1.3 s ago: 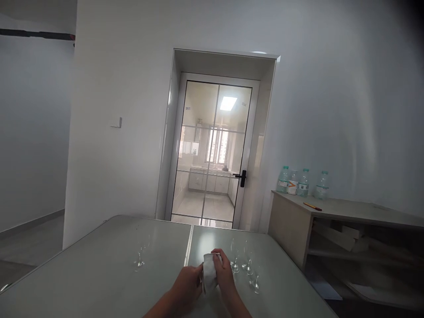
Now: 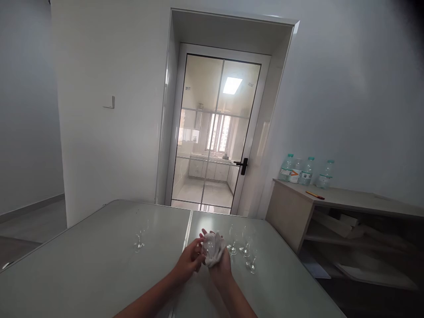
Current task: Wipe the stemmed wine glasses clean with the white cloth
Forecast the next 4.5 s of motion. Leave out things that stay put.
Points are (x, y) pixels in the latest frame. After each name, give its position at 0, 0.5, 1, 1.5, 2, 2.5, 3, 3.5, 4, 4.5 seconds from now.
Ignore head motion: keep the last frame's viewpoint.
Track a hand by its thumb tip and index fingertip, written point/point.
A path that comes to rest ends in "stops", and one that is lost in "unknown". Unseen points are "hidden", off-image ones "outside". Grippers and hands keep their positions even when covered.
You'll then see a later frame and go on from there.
white cloth: (213, 248) (200, 250) (211, 266) (217, 250) (204, 248) (201, 250) (213, 260) (220, 257) (200, 252) (200, 242)
clear stemmed wine glass: (207, 248) (199, 247) (207, 260) (211, 274) (202, 239) (201, 248) (211, 264) (212, 260) (203, 237) (197, 240)
left hand: (204, 251)/(203, 241) (201, 254)/(195, 249) (198, 263)/(196, 264) (200, 278)/(196, 265) (199, 241)/(190, 242) (197, 252)/(198, 248) (198, 268)/(203, 265) (202, 265)/(203, 261) (199, 244)/(198, 248) (199, 241)/(196, 233)
right hand: (223, 235)/(211, 232) (205, 246)/(201, 235) (206, 241)/(207, 249) (224, 234)/(219, 237) (212, 238)/(204, 233) (204, 250)/(195, 244) (207, 246)/(206, 248) (212, 242)/(210, 245) (204, 245)/(203, 236) (203, 245)/(204, 237)

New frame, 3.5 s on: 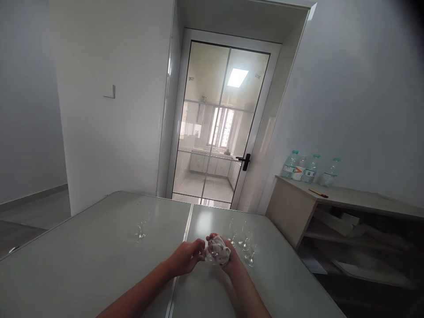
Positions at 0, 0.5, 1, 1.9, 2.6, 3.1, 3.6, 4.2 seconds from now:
white cloth: (219, 250) (199, 244) (199, 235) (206, 258) (204, 268) (213, 238) (199, 249) (198, 257)
clear stemmed wine glass: (211, 253) (203, 230) (196, 232) (201, 239) (196, 246) (197, 241) (192, 237) (194, 242)
left hand: (201, 257)/(202, 253) (199, 237)/(197, 240) (199, 234)/(196, 227) (196, 235)/(201, 227) (192, 234)/(202, 230) (195, 232)/(195, 223) (190, 229)/(190, 220) (197, 235)/(194, 223)
right hand: (212, 236)/(210, 238) (203, 238)/(202, 229) (202, 238)/(203, 230) (199, 254)/(195, 246) (196, 260)/(192, 261) (208, 234)/(207, 234) (200, 254)/(193, 247) (200, 262)/(191, 254)

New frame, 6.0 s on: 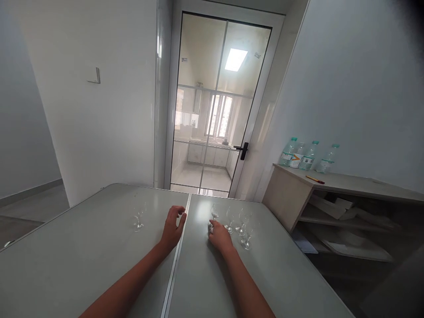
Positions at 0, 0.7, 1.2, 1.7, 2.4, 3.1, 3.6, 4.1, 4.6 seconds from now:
white cloth: (211, 228) (207, 241) (199, 241) (193, 239) (200, 227) (200, 225) (198, 225) (199, 229) (202, 231)
clear stemmed wine glass: (138, 216) (138, 216) (138, 217) (151, 205) (181, 219) (187, 225) (189, 224) (190, 231) (193, 234)
left hand: (183, 214)/(185, 213) (116, 191)/(113, 192) (147, 218)/(139, 205) (164, 205)/(157, 191) (186, 224)/(186, 210) (189, 230)/(193, 218) (188, 226)/(195, 217) (194, 239)/(197, 220) (199, 238)/(198, 240)
right hand: (214, 234)/(210, 221) (213, 242)/(210, 241) (203, 245)/(197, 241) (197, 241)/(196, 230) (207, 220)/(206, 228) (203, 233)/(201, 226) (201, 234)/(203, 222) (205, 228)/(202, 217) (208, 227)/(206, 218)

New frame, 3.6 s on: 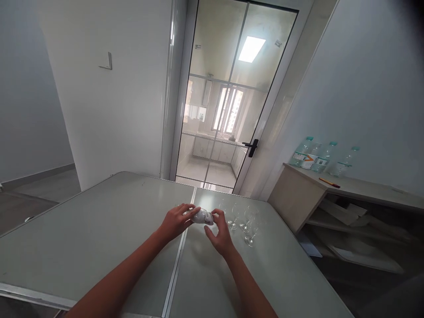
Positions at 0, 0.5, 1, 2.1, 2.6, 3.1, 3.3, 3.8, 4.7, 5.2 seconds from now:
white cloth: (203, 217) (205, 222) (207, 223) (209, 224) (207, 220) (198, 216) (200, 222) (206, 220) (208, 227) (209, 232)
clear stemmed wine glass: (195, 216) (196, 222) (200, 226) (195, 231) (199, 228) (193, 220) (195, 224) (195, 215) (197, 223) (193, 235)
left hand: (193, 218)/(201, 210) (199, 230)/(203, 213) (204, 231)/(203, 232) (199, 218)/(201, 234) (204, 239)/(204, 226) (197, 216)/(199, 216) (198, 229)/(199, 223) (200, 219)/(196, 207) (200, 232)/(201, 214) (201, 222)/(203, 233)
right hand: (206, 227)/(209, 215) (211, 221)/(208, 211) (213, 220)/(212, 211) (214, 221)/(216, 216) (208, 224)/(207, 219) (205, 227)/(200, 221) (204, 229)/(199, 221) (212, 217)/(211, 217) (210, 221)/(208, 215) (208, 227)/(208, 221)

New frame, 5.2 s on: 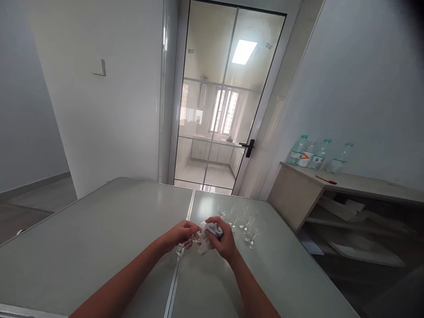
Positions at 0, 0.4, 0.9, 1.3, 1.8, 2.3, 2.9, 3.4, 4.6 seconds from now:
white cloth: (209, 236) (218, 223) (207, 220) (212, 224) (216, 232) (214, 241) (206, 226) (215, 230) (201, 226)
clear stemmed wine glass: (191, 240) (207, 226) (204, 224) (206, 226) (208, 228) (208, 250) (205, 229) (209, 233) (194, 224)
left hand: (200, 226)/(203, 237) (203, 230)/(202, 234) (203, 227)/(202, 237) (204, 234)/(201, 245) (199, 234)/(196, 242) (196, 247)/(189, 249) (199, 230)/(197, 238) (204, 235)/(201, 245) (199, 225)/(197, 217)
right hand: (207, 231)/(207, 225) (220, 215)/(222, 212) (218, 214)/(206, 214) (224, 213)/(215, 209) (225, 216)/(217, 213) (214, 235)/(208, 230) (207, 229)/(200, 217) (216, 216)/(214, 216) (201, 230)/(201, 214)

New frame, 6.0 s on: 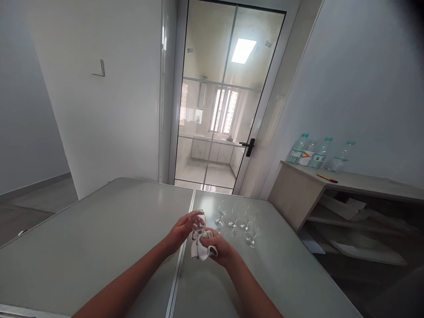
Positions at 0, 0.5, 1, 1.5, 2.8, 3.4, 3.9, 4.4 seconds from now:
white cloth: (201, 245) (201, 231) (195, 242) (200, 237) (209, 223) (205, 235) (202, 243) (204, 238)
clear stemmed wine glass: (199, 224) (199, 221) (194, 224) (197, 222) (189, 216) (193, 222) (195, 223) (192, 221)
left hand: (191, 217)/(203, 214) (197, 218)/(197, 211) (197, 220)/(197, 211) (191, 215)/(197, 208) (190, 213)/(185, 205) (199, 226)/(194, 212) (198, 225)/(195, 211) (196, 222)/(192, 209)
right hand: (200, 241)/(196, 238) (197, 233)/(199, 229) (192, 239)/(193, 235) (201, 228)/(202, 235) (211, 218)/(212, 216) (203, 226)/(205, 226) (200, 231)/(202, 229) (207, 229)/(205, 229)

